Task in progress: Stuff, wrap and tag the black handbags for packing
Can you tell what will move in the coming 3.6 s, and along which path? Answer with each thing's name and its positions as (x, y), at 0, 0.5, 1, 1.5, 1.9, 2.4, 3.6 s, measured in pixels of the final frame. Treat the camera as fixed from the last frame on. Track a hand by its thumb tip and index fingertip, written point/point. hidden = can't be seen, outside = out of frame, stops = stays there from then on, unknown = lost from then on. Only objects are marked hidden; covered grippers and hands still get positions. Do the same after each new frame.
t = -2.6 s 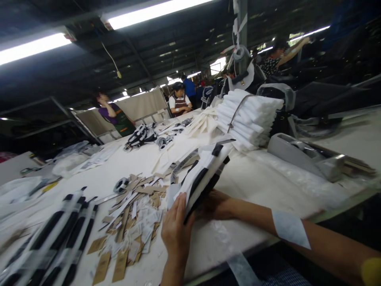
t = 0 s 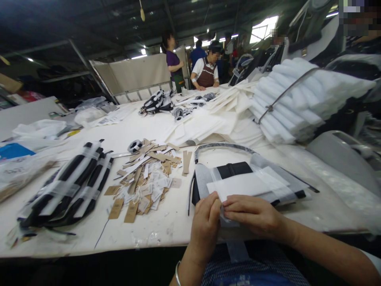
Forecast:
black handbag wrapped in white foam: (244, 186) (243, 185) (234, 188) (243, 186) stops
strip of clear tape: (231, 230) (231, 222) (231, 213) (235, 234) (238, 240) (236, 244) (238, 245)
left hand: (220, 210)/(222, 200) (221, 211)/(227, 198) (220, 209)/(227, 197) (219, 209)/(227, 197) (233, 223)/(230, 199) (222, 211)/(231, 200) (223, 210)/(230, 199)
right hand: (239, 218)/(225, 217) (232, 192)/(226, 193) (208, 174)/(208, 178) (244, 229)/(229, 206) (242, 226)/(230, 207) (245, 247)/(230, 240) (250, 265)/(235, 260)

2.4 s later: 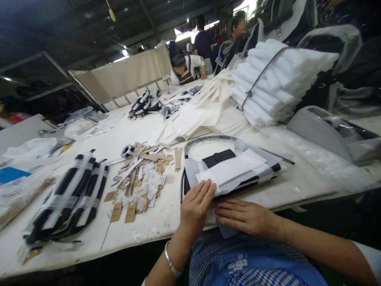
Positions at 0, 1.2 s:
right hand: (233, 225)/(220, 221) (231, 237)/(221, 236)

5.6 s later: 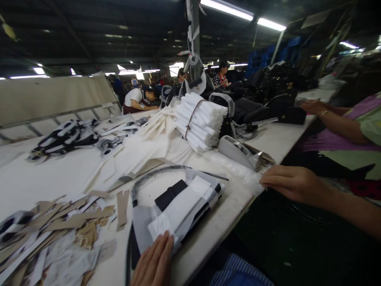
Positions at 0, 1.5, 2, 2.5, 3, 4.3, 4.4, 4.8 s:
strip of clear tape: (257, 184) (161, 226) (158, 221) (158, 220) (154, 224) (162, 226) (162, 225) (158, 222)
right hand: (269, 184)/(260, 184) (154, 218)/(153, 207) (142, 193)/(148, 194) (150, 207)/(154, 202) (142, 203)/(148, 202) (157, 223)/(151, 211) (156, 221)/(152, 211) (151, 214)/(150, 211)

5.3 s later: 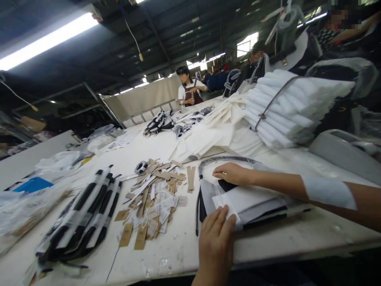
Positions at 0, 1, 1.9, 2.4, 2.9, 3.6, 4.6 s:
black handbag wrapped in white foam: (250, 203) (248, 201) (242, 198) (234, 204) (223, 179) (234, 184) (277, 221)
coiled black strap in plastic wrap: (141, 168) (141, 168) (141, 168) (141, 168) (141, 165) (174, 149) (232, 159)
right hand: (213, 177)/(212, 181) (276, 180)/(271, 167) (261, 164)/(249, 152) unknown

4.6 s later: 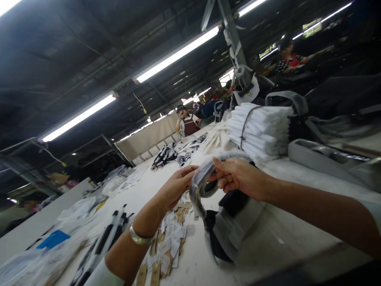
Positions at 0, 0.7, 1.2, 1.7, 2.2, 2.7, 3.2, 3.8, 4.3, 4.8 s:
black handbag wrapped in white foam: (233, 218) (242, 206) (240, 202) (239, 198) (238, 200) (235, 200) (231, 214) (232, 223) (239, 236) (238, 234)
coiled black strap in plastic wrap: (206, 181) (209, 171) (210, 170) (210, 169) (211, 170) (212, 170) (215, 175) (214, 179) (222, 179) (229, 171)
brown and white paper strip: hidden hidden hidden hidden (373, 148) (347, 124) (249, 192) (249, 197) (229, 184) (228, 181)
left hand: (202, 169)/(206, 171) (206, 172)/(200, 165) unknown
right hand: (210, 159)/(209, 173) (292, 154)/(288, 160) unknown

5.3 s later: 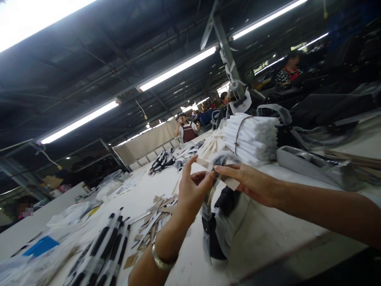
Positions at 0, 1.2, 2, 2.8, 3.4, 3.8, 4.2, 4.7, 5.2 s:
black handbag wrapped in white foam: (226, 216) (226, 218) (230, 223) (237, 222) (236, 217) (231, 216) (228, 206) stops
coiled black strap in plastic wrap: (219, 165) (217, 170) (223, 168) (225, 169) (224, 167) (219, 169) (212, 171) (212, 171) (210, 175)
brown and white paper strip: (218, 172) (222, 174) (218, 171) (221, 179) (219, 175) (214, 174) (209, 175) (209, 175) (207, 177)
left hand: (215, 171)/(197, 156) (216, 170)/(213, 171) (222, 177)/(218, 180) (213, 188)/(217, 168) (218, 188)/(217, 167) (224, 177)/(215, 171) (215, 175)/(202, 169) (213, 175)/(201, 170) (209, 175)/(199, 170)
right hand: (214, 167)/(210, 172) (232, 185)/(224, 173) (223, 175)/(218, 177) (219, 179)/(216, 179) (223, 176)/(216, 175) (218, 175)/(221, 183) (291, 154)/(288, 155) (330, 150)/(331, 155) (355, 174)/(361, 180)

